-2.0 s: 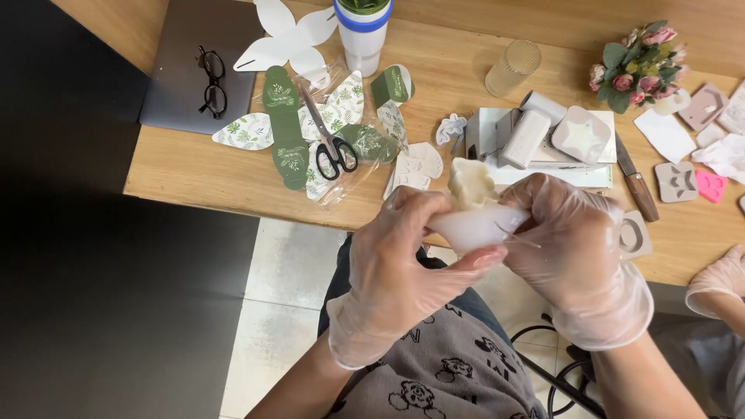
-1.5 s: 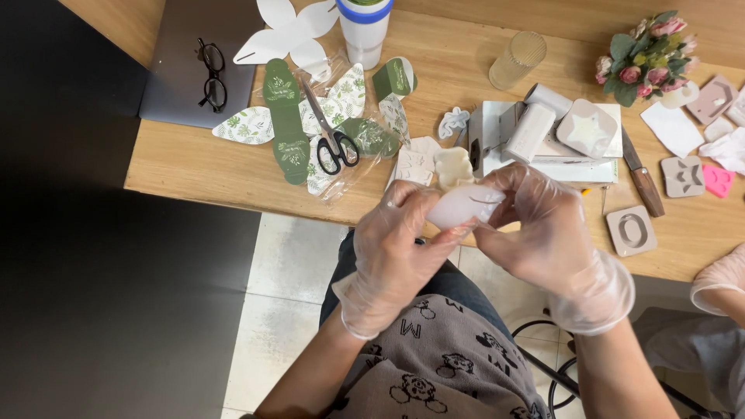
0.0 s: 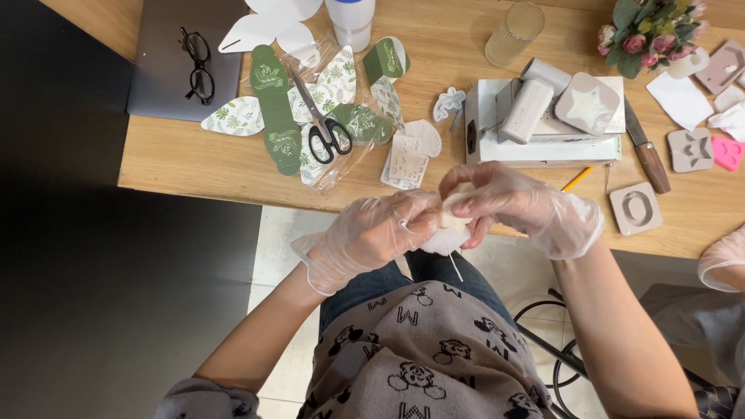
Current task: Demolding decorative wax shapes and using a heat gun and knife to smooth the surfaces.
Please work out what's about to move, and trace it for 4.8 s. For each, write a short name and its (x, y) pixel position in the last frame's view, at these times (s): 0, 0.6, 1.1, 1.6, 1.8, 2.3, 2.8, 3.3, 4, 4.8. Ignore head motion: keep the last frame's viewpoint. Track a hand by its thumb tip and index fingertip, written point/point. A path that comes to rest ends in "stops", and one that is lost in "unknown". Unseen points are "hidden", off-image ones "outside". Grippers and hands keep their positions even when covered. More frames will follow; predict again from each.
cream wax bear candle with wick: (458, 207) (457, 227) (464, 228) (468, 222) (473, 217) (486, 196) (495, 190) (530, 163) (533, 165) (501, 185)
translucent white silicone mold: (445, 237) (449, 248) (451, 250) (452, 248) (453, 244) (450, 230) (448, 225) (411, 179) (411, 151) (412, 122)
left hand: (433, 220)/(435, 207) (440, 227)/(445, 225) (433, 227)/(439, 223) (434, 223)/(441, 222) (435, 222)/(439, 222) (440, 222)/(444, 205) (438, 221)/(442, 210) (414, 188)/(404, 169) (432, 115)/(408, 109) (500, 193)/(517, 162)
right hand: (456, 209)/(444, 199) (450, 243)/(445, 228) (458, 236)/(455, 227) (458, 216)/(461, 221) (463, 205)/(465, 214) (477, 183)/(476, 194) (496, 173)/(480, 176) (541, 132)/(504, 164) (539, 143)/(520, 169) (498, 161)/(493, 216)

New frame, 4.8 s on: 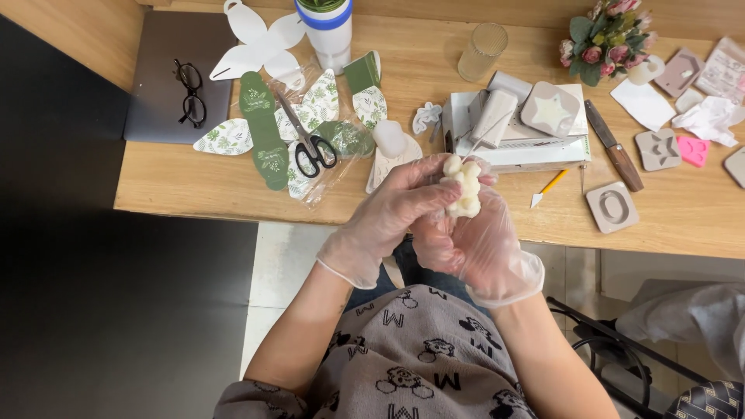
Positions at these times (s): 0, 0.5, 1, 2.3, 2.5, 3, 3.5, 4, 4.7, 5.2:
cream wax bear candle with wick: (463, 186) (449, 179) (468, 202) (470, 210) (469, 187) (471, 166) (487, 184) (488, 207) (450, 205) (483, 215)
yellow sculpting tool with white tips: (554, 180) (554, 180) (554, 180) (554, 180) (554, 180) (554, 180) (554, 180) (554, 180) (547, 180) (616, 210)
left hand: (460, 193)/(479, 165) (448, 179)/(455, 167) (427, 160)/(463, 178) (461, 194)/(473, 190) (454, 169)/(469, 164) (432, 125)/(470, 140) (476, 159)/(490, 158) (482, 214)/(493, 181) (445, 203)/(450, 181) (474, 208)/(491, 178)
right hand: (460, 165)/(456, 214) (491, 195)/(475, 180) (495, 163)/(487, 165) (522, 165)/(490, 171) (541, 168)/(512, 168) (508, 177)/(505, 150) (537, 170)/(509, 152) (535, 175)/(520, 163) (519, 184)/(535, 200) (590, 214)/(588, 217)

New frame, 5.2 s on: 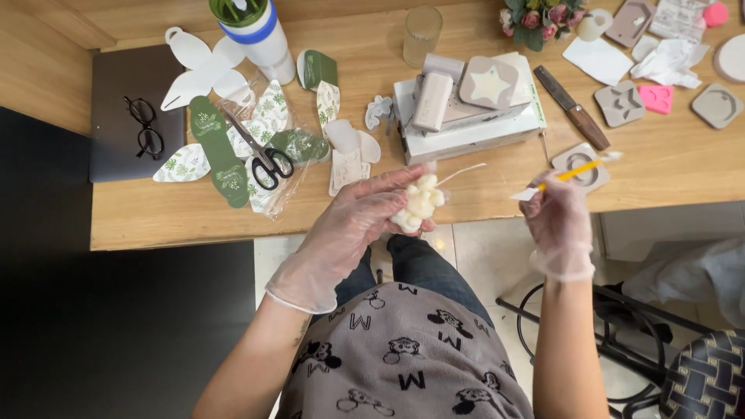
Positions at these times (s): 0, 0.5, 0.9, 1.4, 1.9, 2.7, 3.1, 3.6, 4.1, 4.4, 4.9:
cream wax bear candle with wick: (419, 203) (433, 220) (437, 223) (440, 221) (440, 221) (440, 223) (441, 227) (415, 200) (374, 177) (363, 166) (351, 156)
yellow sculpting tool with white tips: (570, 175) (556, 197) (550, 197) (551, 192) (547, 198) (530, 213) (523, 211) (552, 193) (474, 174) (433, 182) (433, 182)
left hand: (405, 197)/(424, 164) (414, 222)/(444, 187) (417, 226)/(452, 192) (418, 223)/(450, 191) (416, 217)/(450, 186) (421, 216)/(456, 189) (420, 219)/(457, 193) (388, 184)/(419, 163) (342, 164)/(364, 156) (330, 158)/(352, 145) (315, 152)/(338, 134)
right hand: (551, 183)/(550, 185) (521, 202)/(530, 190) (521, 201)/(529, 188) (521, 199)/(530, 182) (521, 201)/(525, 186) (519, 203)/(522, 191) (523, 203)/(525, 191) (553, 173)/(545, 181) (469, 175)/(489, 192) (413, 98)/(449, 83) (426, 97)/(450, 63)

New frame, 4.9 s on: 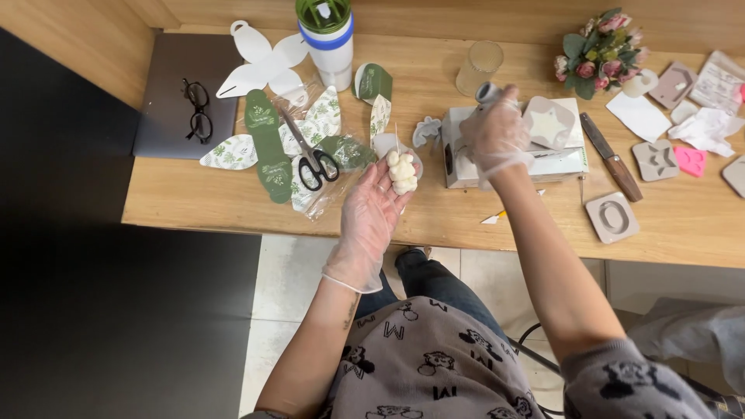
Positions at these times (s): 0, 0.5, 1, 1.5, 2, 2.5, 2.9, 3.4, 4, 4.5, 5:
cream wax bear candle with wick: (402, 172) (413, 174) (420, 180) (430, 186) (436, 189) (442, 193) (441, 188) (443, 205) (434, 197) (436, 195) (422, 207)
grey handheld heat gun: (484, 113) (488, 235) (498, 240) (498, 255) (511, 254) (511, 259) (510, 256) (517, 263) (511, 270) (507, 279) (501, 287)
left hand: (369, 163)/(391, 149) (385, 165)/(406, 150) (392, 173)/(411, 157) (401, 174)/(421, 163) (406, 177)/(428, 167) (410, 175)/(434, 166) (419, 179)/(433, 167) (430, 192)/(447, 184) (395, 166)/(430, 172) (393, 165)/(436, 168) (384, 169)/(443, 169)
right hand: (475, 126)/(505, 98) (483, 243)/(484, 182) (484, 240)/(491, 180) (484, 245)/(483, 192) (498, 250)/(498, 192) (499, 256)/(495, 195) (502, 255)/(499, 199) (509, 263)/(507, 202) (501, 271)/(502, 209) (491, 275)/(497, 216) (488, 281)/(490, 214)

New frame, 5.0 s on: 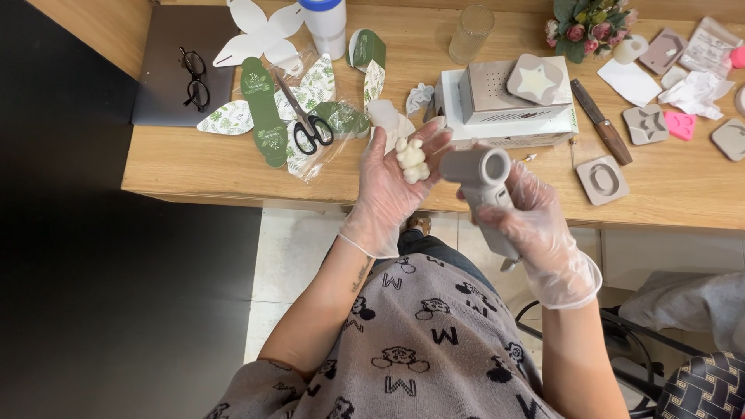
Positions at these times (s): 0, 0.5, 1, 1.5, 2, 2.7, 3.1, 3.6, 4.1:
cream wax bear candle with wick: (412, 159) (409, 152) (413, 157) (415, 162) (414, 166) (419, 173) (421, 178) (421, 178) (407, 184)
grey handheld heat gun: (483, 194) (433, 233) (430, 217) (474, 186) (481, 178) (485, 186) (491, 195) (495, 195) (470, 203)
left hand: (374, 122)/(431, 118) (364, 118)/(427, 109) (370, 118)/(436, 117) (382, 111)/(446, 115) (392, 117)/(444, 122) (409, 125)/(451, 124) (414, 135)/(455, 141) (418, 136)/(456, 142) (401, 147)/(438, 149)
right hand: (474, 213)/(476, 149) (425, 255)/(433, 198) (452, 188)/(446, 184) (461, 210)/(472, 158) (467, 193)/(478, 153) (462, 211)/(480, 161) (461, 219)/(479, 170) (467, 219)/(485, 177) (451, 226)/(460, 188)

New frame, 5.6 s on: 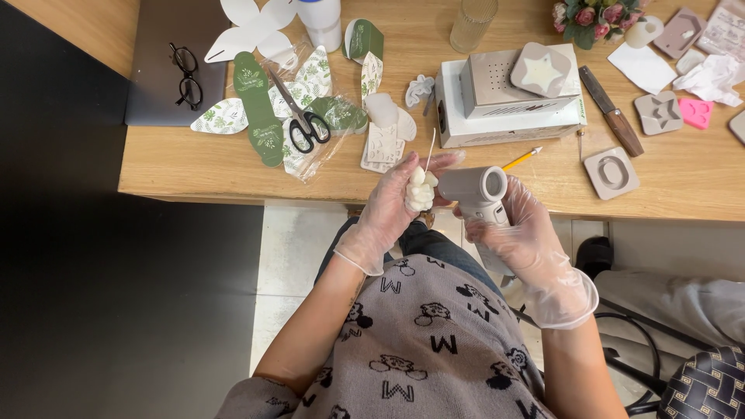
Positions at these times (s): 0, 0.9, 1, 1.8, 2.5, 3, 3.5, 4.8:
cream wax bear candle with wick: (420, 190) (418, 175) (419, 176) (421, 182) (420, 182) (416, 180) (416, 177) (415, 170)
left hand: (413, 153)/(442, 166) (390, 136)/(437, 134) (392, 135)/(443, 133) (397, 137)/(452, 137) (400, 138)/(448, 139) (397, 132)/(449, 135) (393, 128)/(445, 131) (385, 140)/(416, 138)

